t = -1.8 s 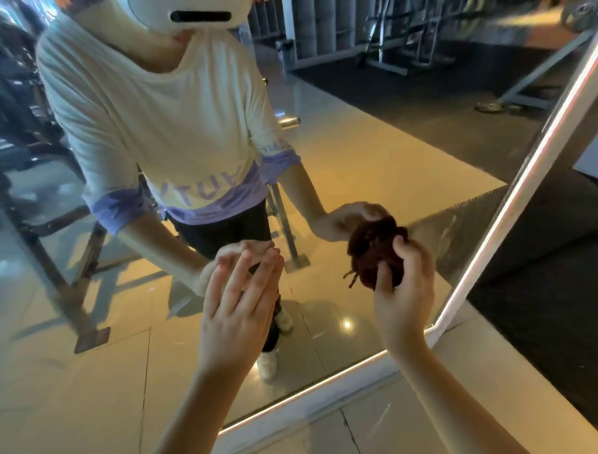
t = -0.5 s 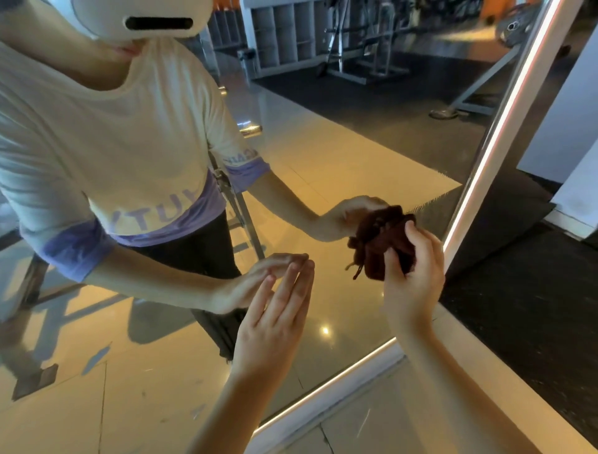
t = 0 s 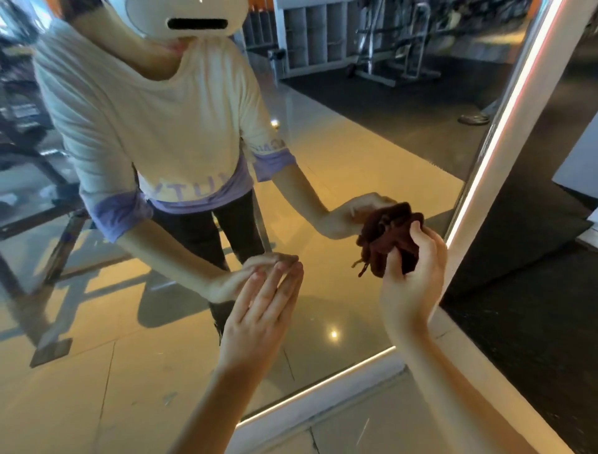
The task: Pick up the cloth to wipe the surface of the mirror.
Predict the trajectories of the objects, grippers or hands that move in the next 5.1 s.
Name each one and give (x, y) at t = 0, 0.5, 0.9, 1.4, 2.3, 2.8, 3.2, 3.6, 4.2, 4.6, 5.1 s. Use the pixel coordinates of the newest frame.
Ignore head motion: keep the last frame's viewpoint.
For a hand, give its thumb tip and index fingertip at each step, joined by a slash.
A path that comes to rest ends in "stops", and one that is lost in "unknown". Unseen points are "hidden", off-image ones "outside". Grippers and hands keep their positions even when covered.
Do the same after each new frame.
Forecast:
dark red cloth: (392, 246) (370, 268) (371, 269) (339, 278) (298, 290) (269, 309) (262, 302) (271, 288) (255, 310) (270, 315) (322, 301)
left hand: (273, 294)/(287, 263) (274, 296)/(290, 264) (275, 299)/(292, 263) (246, 302)/(250, 267) (220, 313)/(225, 279) (205, 321)/(200, 290) (203, 324)/(195, 292) (199, 326)/(186, 296) (203, 327)/(189, 300) (202, 330)/(191, 304) (214, 336)/(220, 310)
right hand: (391, 251)/(408, 228) (360, 276)/(386, 249) (373, 270)/(393, 246) (338, 276)/(359, 256) (300, 294)/(311, 274) (272, 311)/(263, 304) (265, 302)/(255, 297) (284, 284)/(280, 274) (263, 311)/(264, 295) (271, 320)/(284, 298) (321, 306)/(340, 286)

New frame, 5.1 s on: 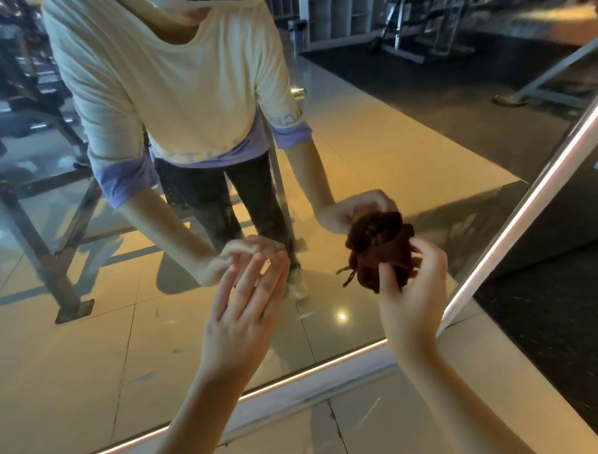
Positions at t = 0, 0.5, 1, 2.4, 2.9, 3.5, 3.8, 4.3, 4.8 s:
dark red cloth: (383, 256) (383, 277) (427, 258) (382, 271) (366, 292) (319, 308) (305, 316) (328, 295) (301, 307)
left hand: (259, 288)/(276, 255) (290, 292)/(307, 259) (292, 294)/(312, 261) (279, 291)/(298, 261) (266, 295)/(282, 267) (254, 298)/(273, 274) (244, 303)/(262, 278) (223, 307)/(232, 281) (209, 309)/(219, 283)
right hand: (381, 262)/(407, 239) (383, 279)/(402, 259) (428, 264)/(447, 246) (386, 274)/(404, 257) (367, 301)/(384, 281) (325, 312)/(338, 293) (309, 320)/(321, 302) (330, 303)/(349, 287) (305, 312)/(319, 287)

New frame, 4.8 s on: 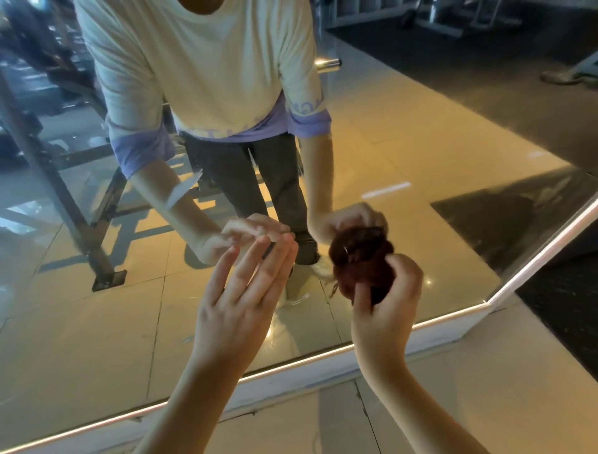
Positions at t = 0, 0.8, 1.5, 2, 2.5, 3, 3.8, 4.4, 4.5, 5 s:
dark red cloth: (363, 271) (333, 284) (311, 277) (306, 249) (289, 232) (247, 232) (183, 206) (178, 199) (183, 235) (201, 180)
left hand: (263, 270)/(283, 238) (257, 275)/(274, 243) (243, 277)/(259, 247) (201, 273)/(169, 233) (178, 267)/(130, 219) (153, 258)/(96, 209) (138, 257)/(64, 205) (122, 259)/(52, 206) stops
right hand: (368, 277)/(384, 251) (333, 285)/(325, 279) (327, 277)/(323, 256) (319, 246)/(318, 220) (300, 231)/(310, 198) (257, 244)/(245, 219) (204, 211)/(168, 190) (203, 206)/(169, 186) (203, 234)/(176, 227) (211, 178)/(210, 144)

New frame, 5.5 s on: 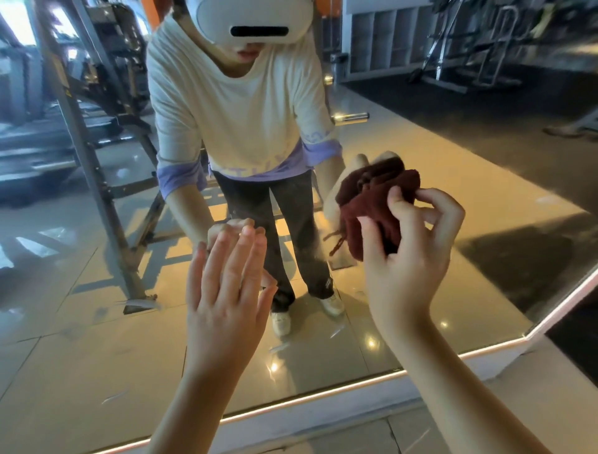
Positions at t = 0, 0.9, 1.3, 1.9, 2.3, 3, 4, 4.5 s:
dark red cloth: (376, 212) (308, 263) (329, 256) (323, 271) (324, 285) (347, 295) (399, 291) (409, 295)
left hand: (259, 271)/(249, 230) (257, 272)/(248, 231) (259, 272)/(248, 234) (257, 273)/(248, 237) (253, 273)/(245, 236) (265, 286)/(268, 253) (290, 296)/(293, 266) (292, 296)/(295, 268)
right hand: (370, 210)/(392, 194) (318, 269)/(308, 256) (337, 260)/(334, 243) (322, 278)/(336, 255) (323, 290)/(339, 265) (354, 299)/(361, 286) (380, 291)/(402, 284) (393, 300)/(412, 291)

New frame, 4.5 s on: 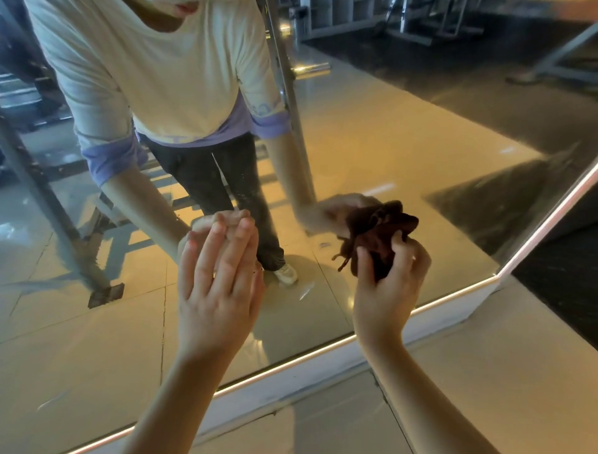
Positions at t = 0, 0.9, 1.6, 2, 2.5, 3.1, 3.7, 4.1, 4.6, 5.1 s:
dark red cloth: (381, 242) (409, 252) (377, 254) (343, 258) (354, 250) (314, 272) (342, 285) (325, 302) (303, 302) (258, 297)
left hand: (247, 257)/(239, 219) (247, 259)/(240, 222) (246, 257)/(240, 222) (245, 258)/(241, 223) (242, 260)/(242, 227) (237, 265)/(241, 232) (222, 272)/(234, 241) (213, 277)/(227, 248) (173, 282)/(181, 251) (166, 284)/(176, 254)
right hand: (363, 249)/(384, 236) (415, 250)/(423, 247) (377, 255)/(382, 245) (339, 254)/(359, 245) (354, 245)/(388, 231) (311, 273)/(339, 248) (344, 283)/(367, 268) (327, 296)/(347, 284) (307, 298)/(329, 287) (260, 296)/(289, 274)

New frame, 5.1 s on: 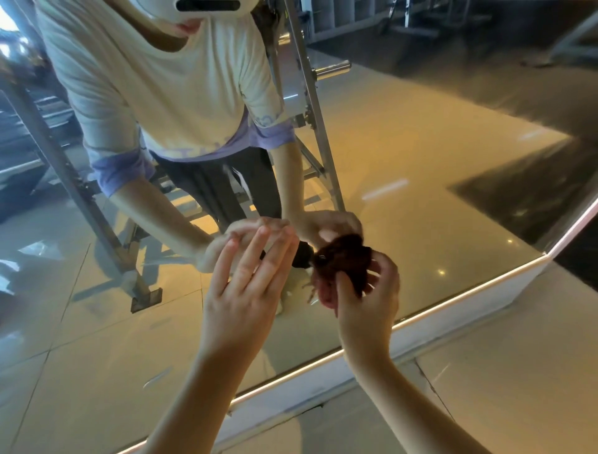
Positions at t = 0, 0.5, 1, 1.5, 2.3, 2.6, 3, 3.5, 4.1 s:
dark red cloth: (342, 273) (333, 247) (340, 231) (280, 254) (266, 175) (245, 215) (243, 207) (242, 180) (274, 174)
left hand: (265, 263)/(284, 230) (248, 263)/(261, 228) (231, 261)/(218, 220) (202, 266)/(170, 223) (189, 268)/(163, 224) (185, 261)/(140, 216) (185, 260)/(141, 216) stops
right hand: (344, 272)/(369, 250) (333, 245)/(353, 222) (338, 228)/(364, 204) (283, 256)/(294, 227) (276, 179)/(259, 153) (254, 213)/(233, 205) (235, 227)/(233, 191) (252, 187)/(240, 177) (271, 187)/(281, 167)

